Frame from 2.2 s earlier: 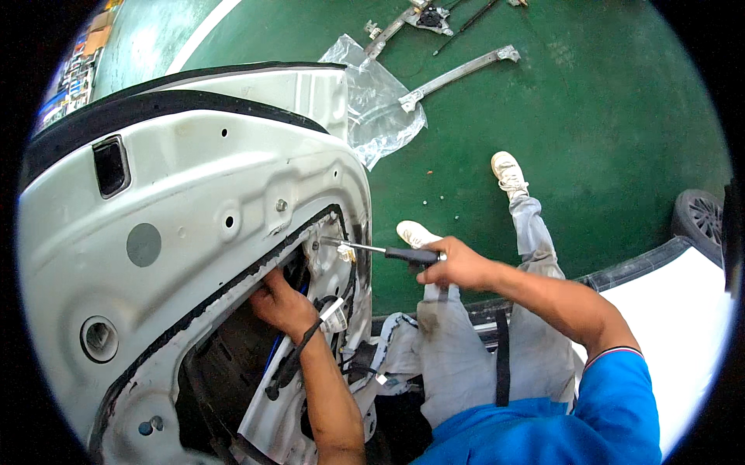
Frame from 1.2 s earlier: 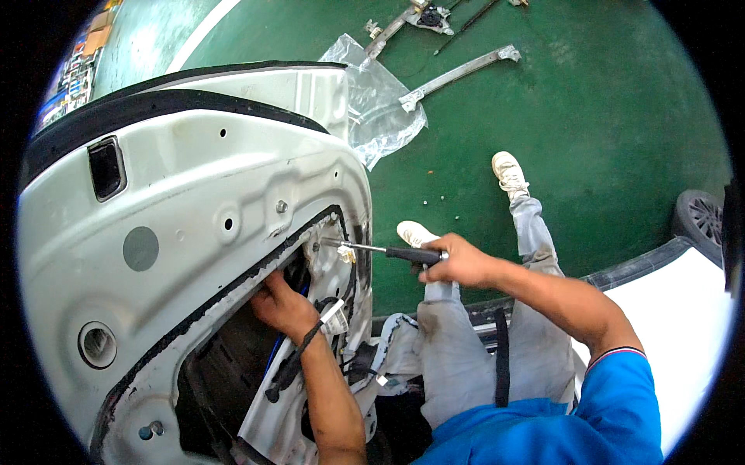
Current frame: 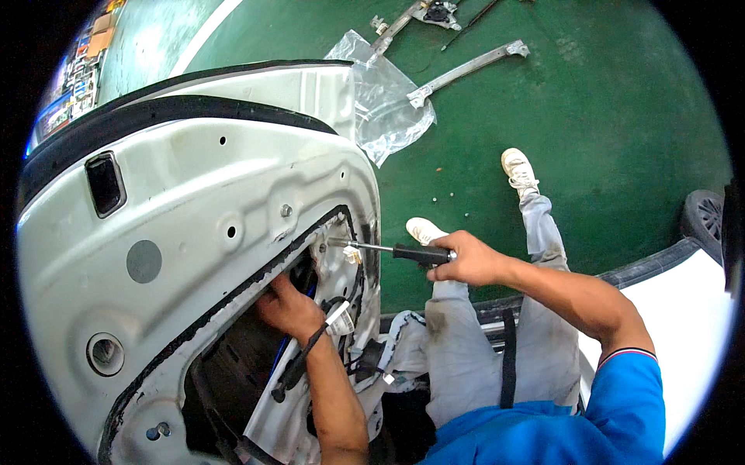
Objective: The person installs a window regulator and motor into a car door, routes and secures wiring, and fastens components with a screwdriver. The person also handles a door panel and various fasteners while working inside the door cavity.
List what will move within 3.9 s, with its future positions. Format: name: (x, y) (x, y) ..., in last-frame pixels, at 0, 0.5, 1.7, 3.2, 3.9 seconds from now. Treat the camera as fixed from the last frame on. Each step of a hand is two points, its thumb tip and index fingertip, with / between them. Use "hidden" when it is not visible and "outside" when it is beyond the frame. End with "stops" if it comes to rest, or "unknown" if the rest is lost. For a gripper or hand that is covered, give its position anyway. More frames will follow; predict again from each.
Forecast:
black-handled socket wrench: (400, 251) (399, 251) (514, 274) (273, 460) (290, 443)
left hand: (269, 266)/(263, 259) (267, 267)/(268, 260) (292, 259)/(276, 254) (277, 461)/(265, 429) (276, 431)/(273, 403)
right hand: (433, 273)/(426, 264) (439, 269)/(430, 251) (540, 351)/(544, 284) outside outside/(404, 455)

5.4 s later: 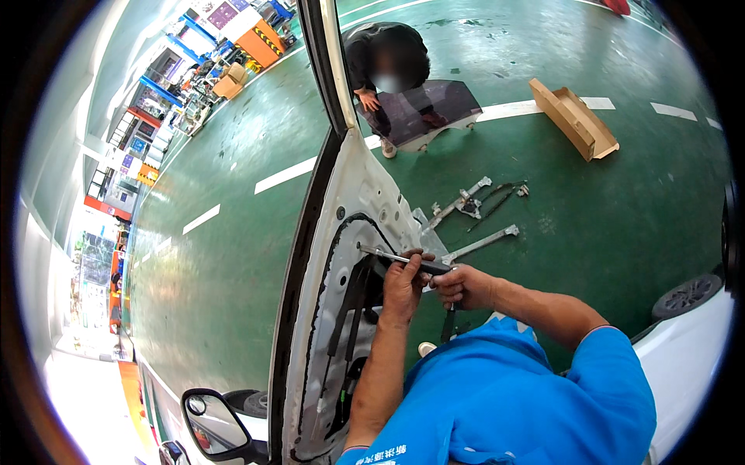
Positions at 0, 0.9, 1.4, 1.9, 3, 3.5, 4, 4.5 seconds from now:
right hand: (436, 283)/(437, 281) (439, 271)/(443, 270) (435, 281)/(435, 281) (433, 282)/(435, 281) (436, 282)/(435, 276) (437, 279)/(436, 278) (438, 280)/(437, 263) (435, 284)/(434, 269)

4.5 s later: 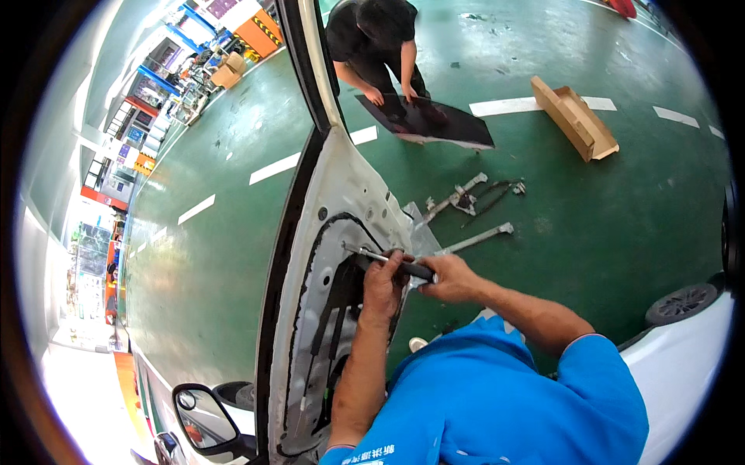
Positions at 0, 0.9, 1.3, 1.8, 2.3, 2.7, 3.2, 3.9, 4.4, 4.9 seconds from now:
black-handled socket wrench: (397, 264) (412, 344) (394, 370) (365, 394) (364, 398) (366, 392) (366, 387) (367, 391) (368, 386) (370, 385)
left hand: (396, 252)/(402, 250) (417, 338)/(422, 334) (411, 381)/(401, 374) (394, 399)/(378, 401) (378, 414)/(379, 399) (389, 400)/(381, 398) (399, 386)/(375, 399) (395, 391)/(389, 392) (397, 387)/(388, 389) (396, 391)/(382, 391)
right hand: (421, 286)/(421, 270) (430, 342)/(430, 341) (411, 382)/(405, 376) (372, 405)/(376, 401) (367, 405)/(373, 400) (368, 403)/(372, 398) (366, 398)/(368, 392) (361, 399)/(367, 393) (385, 361)/(392, 359) (408, 348)/(415, 346)

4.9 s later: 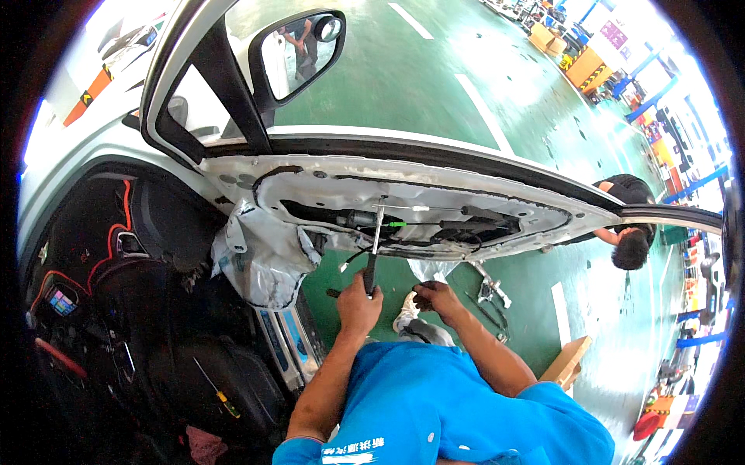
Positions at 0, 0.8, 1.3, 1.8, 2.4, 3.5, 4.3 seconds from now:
right hand: (418, 287)/(415, 291) (411, 293)/(408, 297) (411, 294)/(409, 296) (416, 295)/(413, 298) (416, 294)/(414, 300) (417, 297)/(416, 302) (421, 304)/(419, 309)

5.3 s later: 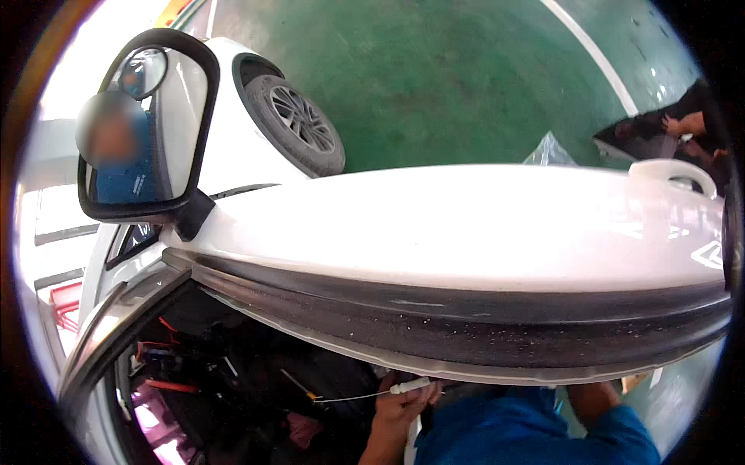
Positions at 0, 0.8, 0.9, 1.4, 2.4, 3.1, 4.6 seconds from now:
black-handled socket wrench: hidden hidden hidden (405, 347) (463, 328) (422, 265) (415, 265)
left hand: (423, 382)/(424, 366) (430, 378)/(428, 364) (426, 382)/(426, 370) (422, 376)/(425, 363) (474, 352)/(469, 349) (429, 286)/(421, 274) (415, 281)/(419, 274)
right hand: (516, 325)/(515, 324) (519, 312)/(518, 312) (519, 311)/(517, 311) (512, 313)/(513, 319) (459, 319)/(458, 320) (419, 260)/(418, 257) (428, 283)/(418, 267)

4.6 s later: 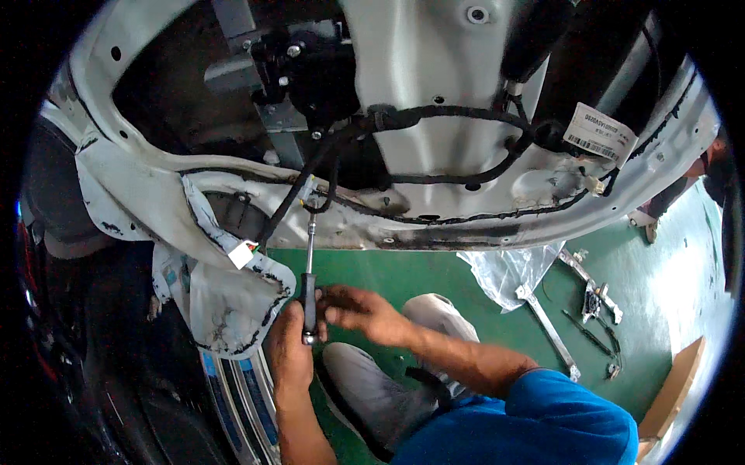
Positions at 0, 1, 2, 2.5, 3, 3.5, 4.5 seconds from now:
black-handled socket wrench: (309, 279) (328, 276) (348, 277) (339, 277) (330, 286) (330, 289) (336, 287)
left hand: (300, 305)/(315, 299) (321, 265)/(339, 265) (351, 251)/(367, 252) (341, 262)/(364, 263) (317, 266)/(340, 266) (323, 267)/(339, 265) (329, 270)/(339, 259)
right hand: (326, 315)/(318, 293) (309, 328)/(321, 315) (335, 315)/(346, 295) (336, 331)/(341, 317) (315, 337)/(334, 317) (317, 337)/(329, 314) (324, 332)/(342, 315)

